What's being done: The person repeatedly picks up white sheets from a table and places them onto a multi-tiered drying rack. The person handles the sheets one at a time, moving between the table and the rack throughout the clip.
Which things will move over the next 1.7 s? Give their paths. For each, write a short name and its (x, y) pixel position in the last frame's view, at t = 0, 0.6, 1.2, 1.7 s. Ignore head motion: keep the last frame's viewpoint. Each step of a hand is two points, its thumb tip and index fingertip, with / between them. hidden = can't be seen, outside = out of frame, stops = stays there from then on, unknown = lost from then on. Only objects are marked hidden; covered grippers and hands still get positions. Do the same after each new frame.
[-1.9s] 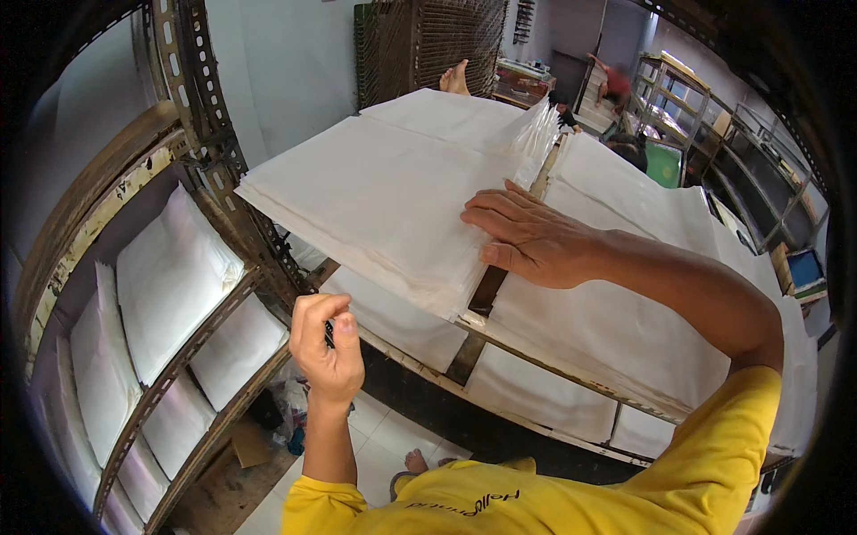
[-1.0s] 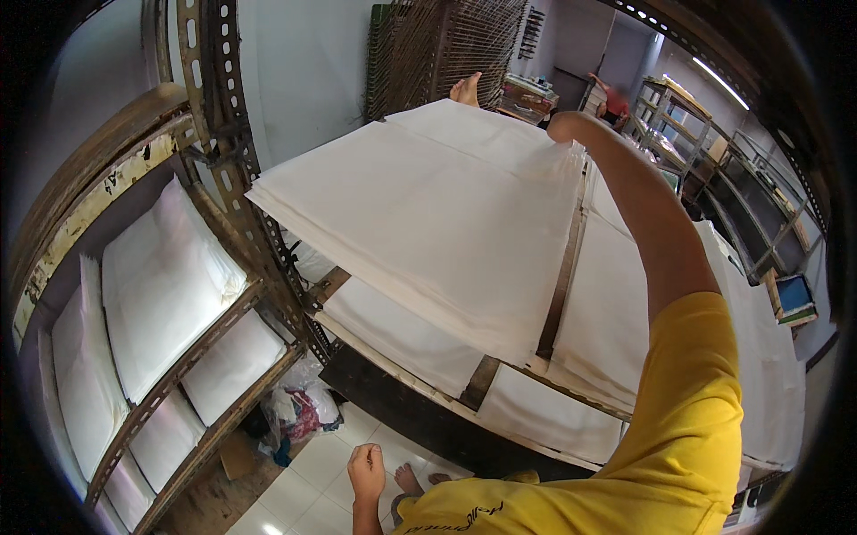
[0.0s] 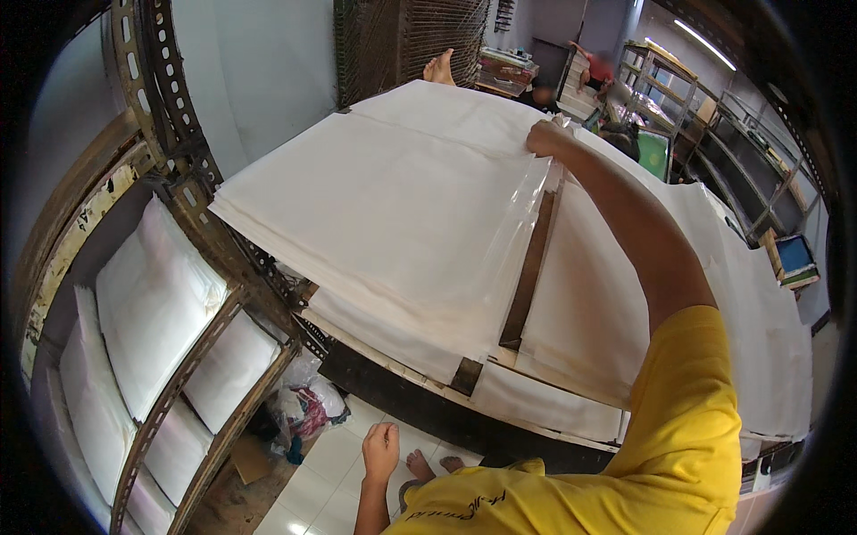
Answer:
left hand: (393, 427)/(393, 427) (390, 439)/(390, 439) (416, 450)/(416, 450) (442, 488)/(440, 486)
right hand: (534, 153)/(534, 149) (468, 145)/(471, 133) (466, 218)/(487, 215) (379, 71)/(399, 86)

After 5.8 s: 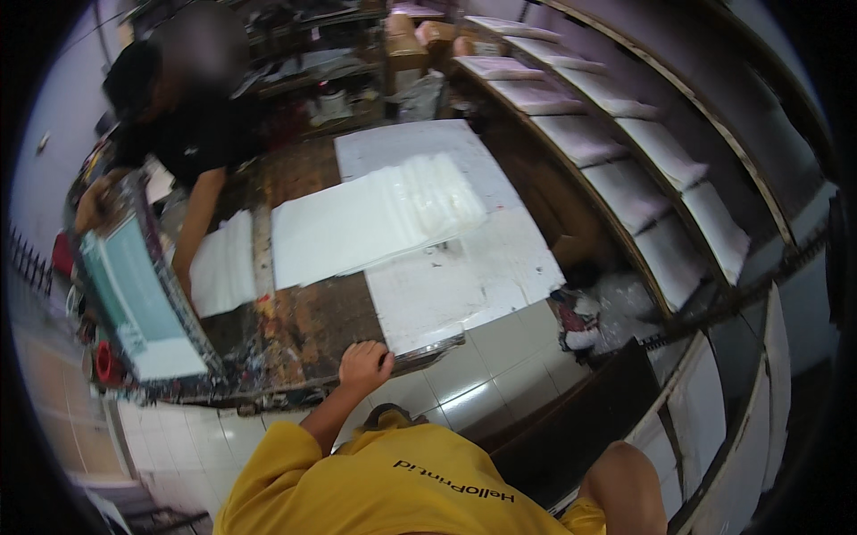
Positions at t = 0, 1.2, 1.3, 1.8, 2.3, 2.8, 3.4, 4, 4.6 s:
left hand: (390, 355)/(382, 356) (394, 360)/(388, 360) (396, 360)/(390, 361) (401, 361)/(396, 361) (393, 360)/(387, 360) (386, 356)/(381, 355) (353, 342)/(352, 330) (359, 340)/(356, 327) (360, 341)/(357, 329)

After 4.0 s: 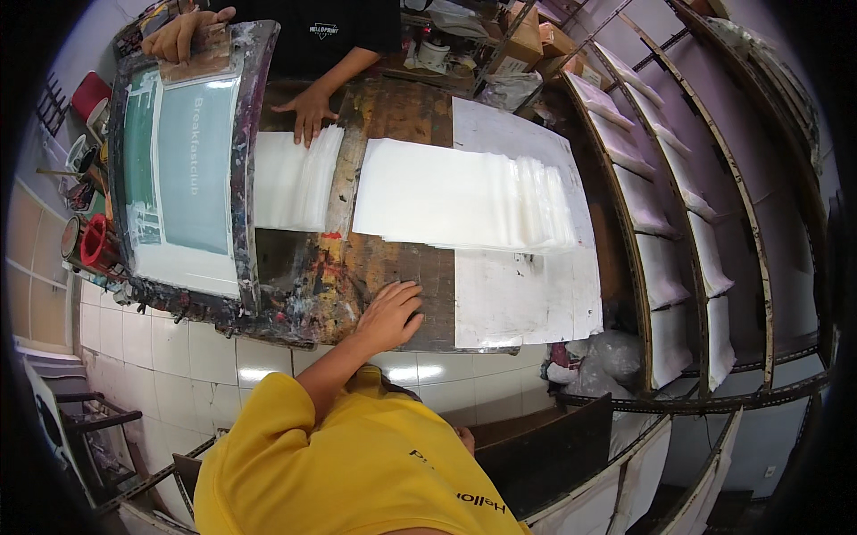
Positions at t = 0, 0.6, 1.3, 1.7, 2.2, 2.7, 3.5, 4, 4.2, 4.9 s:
translucent white plastic sheet: hidden hidden (256, 156) (256, 156) (410, 201) (451, 287) (480, 319) (580, 346) (655, 370) outside
left hand: (420, 318)/(419, 302) (420, 319)/(419, 305) (418, 322)/(418, 306) (428, 316)/(430, 301) (432, 276)/(428, 272) (473, 357)/(468, 352) (486, 411)/(487, 400) (464, 305)/(460, 303) (467, 309)/(463, 307) (484, 309)/(476, 304)
right hand: (451, 428)/(451, 429) (448, 433)/(449, 433) (444, 430)/(446, 432) (471, 416)/(470, 418) (488, 405)/(481, 407) (518, 374)/(511, 366) (514, 388)/(509, 381) (646, 342)/(646, 336) (720, 370)/(717, 363) unknown

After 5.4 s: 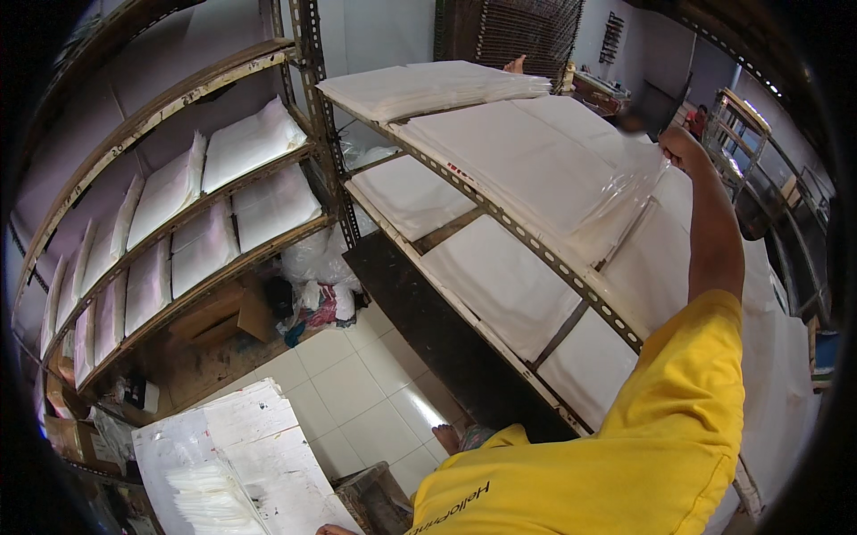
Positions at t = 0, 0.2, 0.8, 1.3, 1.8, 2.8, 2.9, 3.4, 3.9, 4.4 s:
translucent white plastic sheet: hidden hidden hidden hidden outside outside outside (334, 488) (416, 127) (550, 179)
left hand: (328, 526)/(326, 528) (329, 528)/(327, 529) (329, 526)/(328, 528) (358, 528)/(354, 527) outside (407, 528)/(401, 530) (418, 522)/(410, 521) (371, 534)/(368, 530) (360, 529)/(356, 528) (357, 528)/(352, 527)
right hand: (660, 143)/(660, 146) (654, 144)/(654, 146) (635, 113)/(639, 110) (258, 310)/(219, 295) (329, 485)/(323, 482) (400, 511)/(391, 506) (389, 514)/(379, 509) (286, 428)/(278, 423) (550, 35)/(546, 43) (608, 145)/(614, 153)

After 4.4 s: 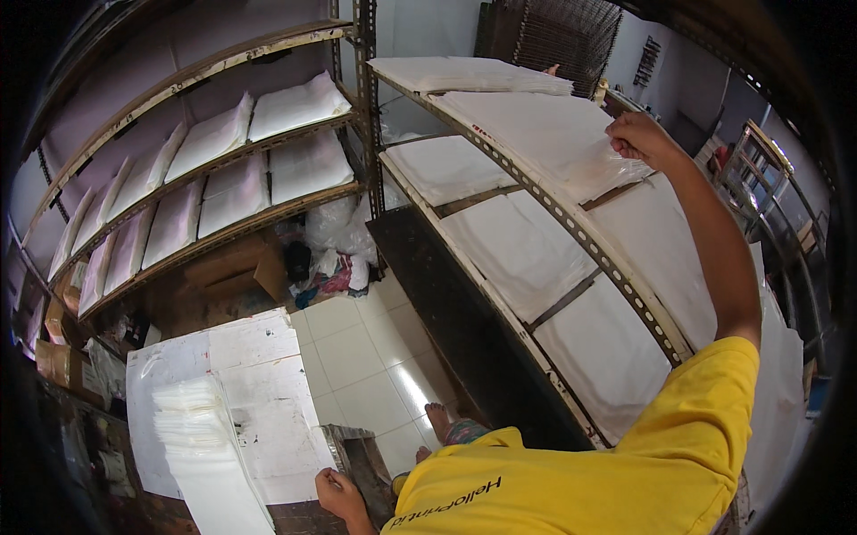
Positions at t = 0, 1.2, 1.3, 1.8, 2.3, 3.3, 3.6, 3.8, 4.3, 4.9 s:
translucent white plastic sheet: hidden hidden hidden hidden hidden outside outside outside (296, 534) (304, 499)
left hand: (332, 474)/(329, 472) (352, 480)/(347, 478) (356, 496)/(350, 494) (346, 518)/(338, 517) (355, 478)/(348, 474) (361, 493)/(336, 494) (316, 508)/(306, 514) (306, 483)/(302, 494) (302, 477)/(301, 481) (364, 476)/(360, 483)
right hand: (609, 129)/(614, 136) (227, 370)/(211, 340) (243, 418)/(228, 388) (414, 395)/(420, 396) (467, 388)/(472, 391) (460, 398)/(463, 394) (452, 401)/(456, 399) (452, 403)/(455, 402) (416, 404)/(420, 406) (328, 465)/(322, 463)

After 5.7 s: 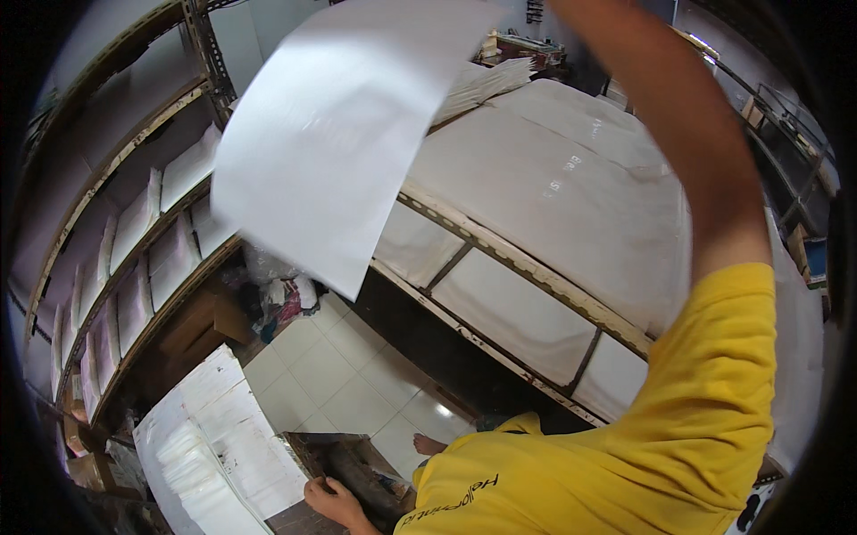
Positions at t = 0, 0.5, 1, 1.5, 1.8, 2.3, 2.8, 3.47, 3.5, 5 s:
translucent white plastic sheet: (341, 140) (550, 178) (522, 193) (524, 199) (524, 199) (524, 199) (524, 199) (524, 199) (524, 199) hidden
translucent white plastic sheet: hidden hidden hidden hidden hidden outside outside (240, 341) (230, 338) (497, 287)
left hand: (328, 481)/(321, 482) (329, 487)/(318, 489) (328, 487)/(319, 489) (329, 488)/(315, 489) (334, 476)/(322, 475) (310, 524)/(308, 531) (298, 506)/(303, 514) (323, 492)/(331, 501) (322, 497)/(329, 504) (326, 480)/(325, 486)
right hand: outside (644, 105)/(645, 109) (653, 132)/(652, 138) (553, 53)/(552, 45) (204, 283)/(166, 276) (253, 517)/(232, 511) (335, 489)/(325, 479) (213, 316)/(205, 306) (205, 282)/(199, 270) (449, 119)/(476, 99)

